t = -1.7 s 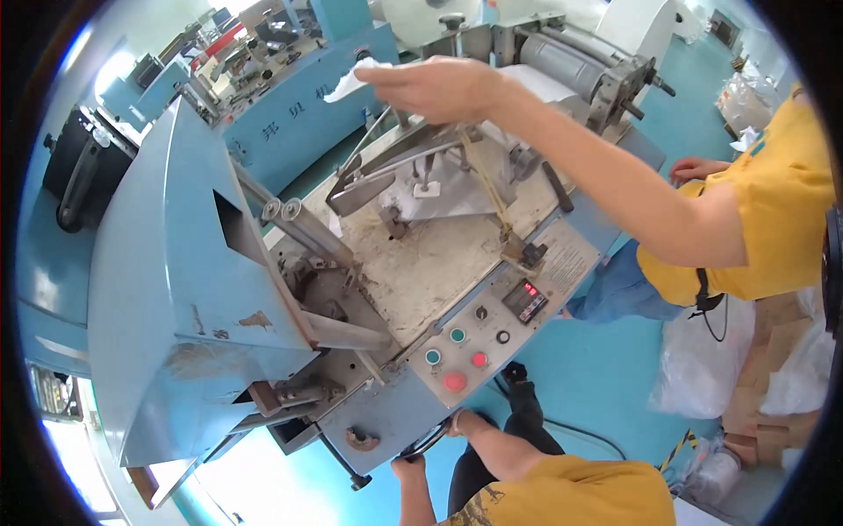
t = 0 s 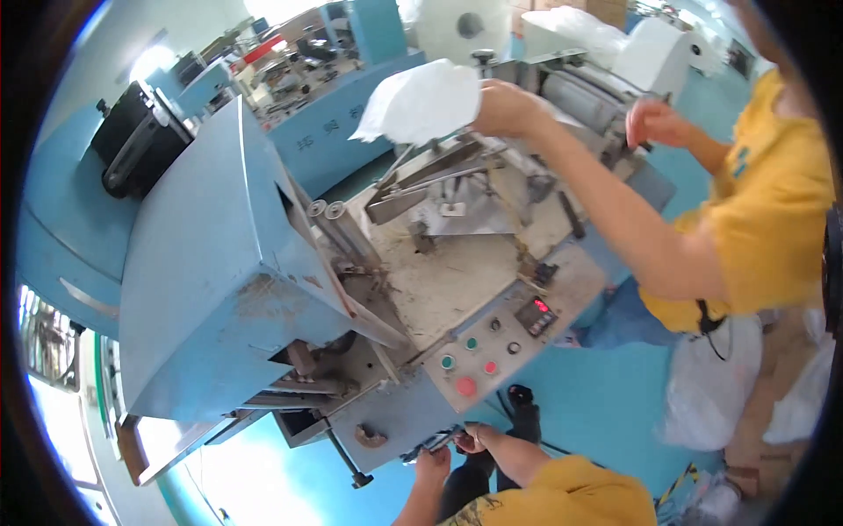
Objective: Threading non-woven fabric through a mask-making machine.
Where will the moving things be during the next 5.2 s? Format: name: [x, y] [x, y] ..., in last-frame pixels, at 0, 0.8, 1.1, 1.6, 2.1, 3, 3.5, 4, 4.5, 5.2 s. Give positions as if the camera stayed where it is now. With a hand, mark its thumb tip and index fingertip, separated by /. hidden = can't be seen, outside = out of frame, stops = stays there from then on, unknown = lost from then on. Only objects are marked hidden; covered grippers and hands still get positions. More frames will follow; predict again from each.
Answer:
white non-woven fabric strip: [428, 103] [385, 126] [388, 178] [432, 168] [439, 134] [556, 216] [566, 191] [559, 181] [540, 169] [511, 147]
left hand: [424, 445]/[431, 442] [333, 128]/[345, 130] [330, 199]/[334, 202] [328, 222]/[310, 212] [310, 97]/[309, 110] [586, 205]/[557, 186] [581, 251]/[578, 249] [551, 213]/[546, 209] [554, 185]/[552, 192] [424, 90]/[426, 89]
right hand: [458, 426]/[457, 433] [545, 352]/[549, 358] [551, 345]/[554, 350] [569, 335]/[572, 335] [585, 158]/[579, 163] [579, 116]/[573, 116] [577, 120]/[571, 123] [576, 122]/[566, 124] [568, 138]/[558, 139] [554, 156]/[541, 148]

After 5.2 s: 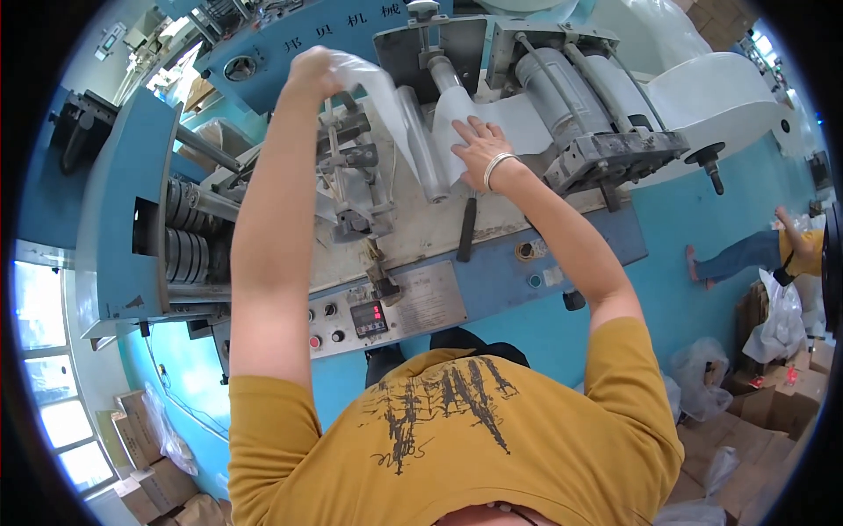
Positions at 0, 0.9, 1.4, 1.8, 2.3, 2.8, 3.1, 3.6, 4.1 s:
white non-woven fabric strip: [441, 131] [346, 143] [310, 158] [327, 148] [327, 148] [327, 148] [327, 148] [327, 148] [361, 130]
metal handwheel: [274, 370] [274, 370] [274, 370] [274, 370] [284, 373] [297, 369] [292, 375] [283, 371] hidden
left hand: [333, 53]/[342, 49] [274, 144]/[278, 138] [256, 197]/[239, 192] [309, 387]/[316, 388] [272, 355]/[282, 356] [270, 359]/[278, 355] [266, 368]/[273, 369] [286, 374]/[293, 375] [267, 169]/[296, 176]
right hand: [471, 168]/[465, 151] [461, 143]/[457, 99] [345, 161]/[344, 129] [276, 335]/[280, 339] [296, 360]/[294, 364] [313, 359]/[313, 360] [313, 353]/[313, 360] [328, 366]/[326, 375] [375, 372]/[384, 377]

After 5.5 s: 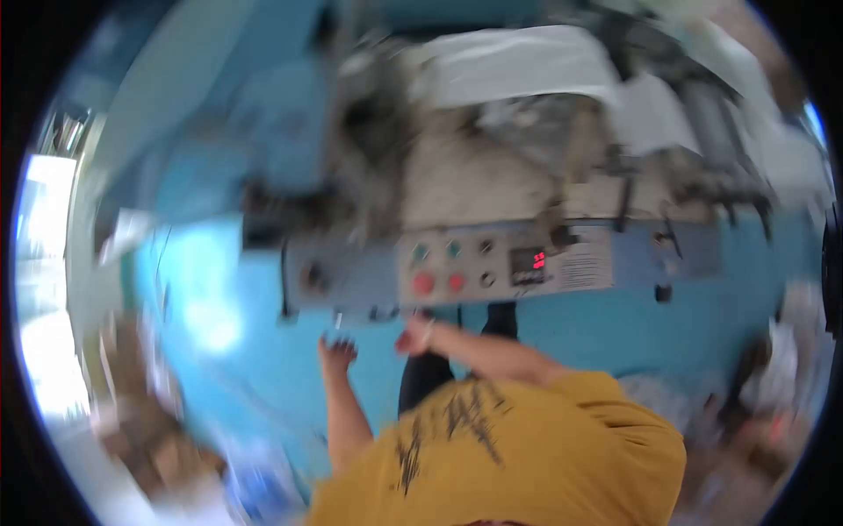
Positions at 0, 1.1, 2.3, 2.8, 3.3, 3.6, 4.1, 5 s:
white non-woven fabric strip: [520, 66] [520, 66] [520, 67] [490, 60] [495, 59] [505, 62] [515, 54] [515, 54]
left hand: [325, 327]/[344, 326] [361, 324]/[361, 318] [469, 64]/[472, 72] [381, 60]/[379, 45] [367, 68]/[352, 66] [362, 78]/[361, 81] [367, 282]/[371, 279] [326, 298]/[340, 291]
right hand: [394, 313]/[390, 328] [384, 303]/[382, 313] [575, 303]/[570, 297] [639, 205]/[629, 204] [628, 136]/[624, 137] [634, 151]/[628, 147] [528, 280]/[517, 290] [377, 300]/[372, 305]

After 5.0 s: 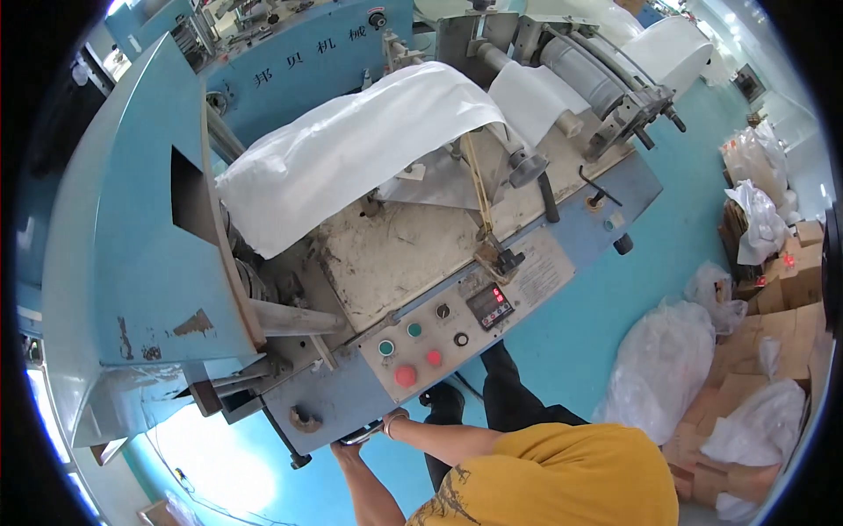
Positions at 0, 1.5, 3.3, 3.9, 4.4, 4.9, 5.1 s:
white non-woven fabric strip: [362, 138] [425, 67] outside outside [564, 39] [559, 67] [555, 80]
metal handwheel: [362, 433] hidden hidden [420, 416] stops
left hand: [330, 427]/[339, 414] [204, 71]/[184, 86] unknown
right hand: [375, 405]/[374, 412] [539, 320]/[523, 319] unknown

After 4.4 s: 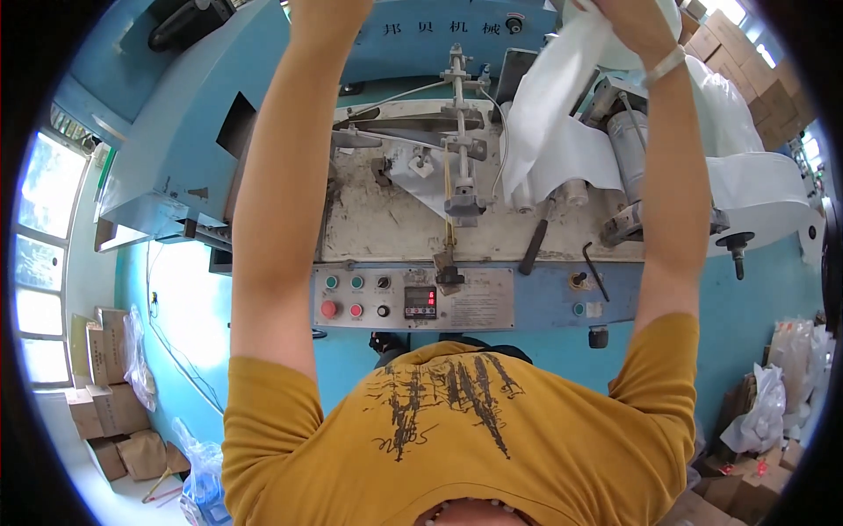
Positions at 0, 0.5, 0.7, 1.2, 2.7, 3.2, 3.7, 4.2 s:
white non-woven fabric strip: [543, 99] [574, 126] [566, 137] [517, 186] [509, 164] [503, 156] [423, 131] [385, 120]
hinged metal folding guide plate: [389, 131] [389, 131] [389, 131] [389, 131] [372, 119] [396, 22] [397, 15] [397, 5]
right hand: outside [596, 52]/[602, 49] [569, 80]/[572, 68] [478, 170]/[481, 160] [393, 143]/[402, 140] [403, 93]/[419, 101] unknown

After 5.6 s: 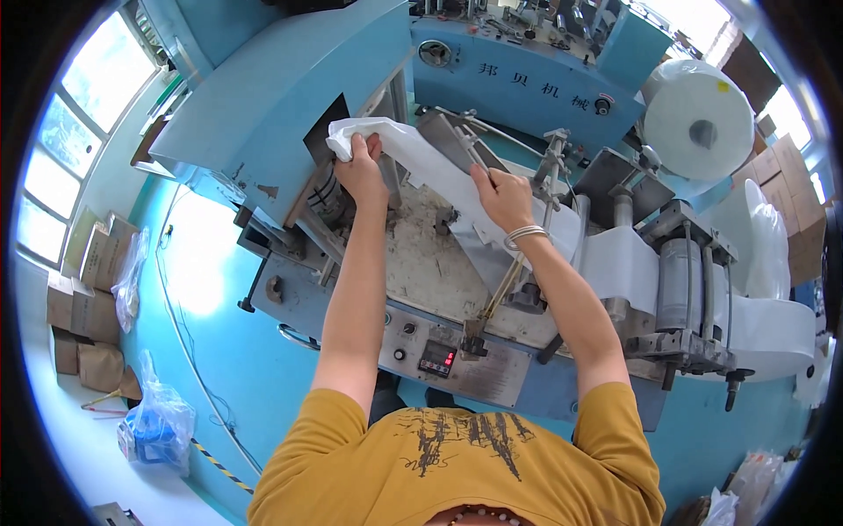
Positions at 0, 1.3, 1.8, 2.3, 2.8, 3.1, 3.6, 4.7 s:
hinged metal folding guide plate: [454, 142] [453, 169] [446, 170] [445, 159] [516, 114] [558, 119] [479, 118] [444, 153]
left hand: [357, 137]/[355, 133] [360, 142]/[358, 138] [372, 128]/[370, 125] [362, 125]/[364, 122] [340, 123]/[342, 118] [340, 114]/[339, 111] [355, 128]/[343, 122] [389, 110]/[376, 107]
right hand: [473, 171]/[489, 190] [465, 187]/[480, 202] [465, 188]/[480, 205] [469, 179]/[484, 197] [524, 157]/[523, 177] [542, 167]/[551, 185] [507, 153]/[512, 185] [469, 171]/[485, 194]

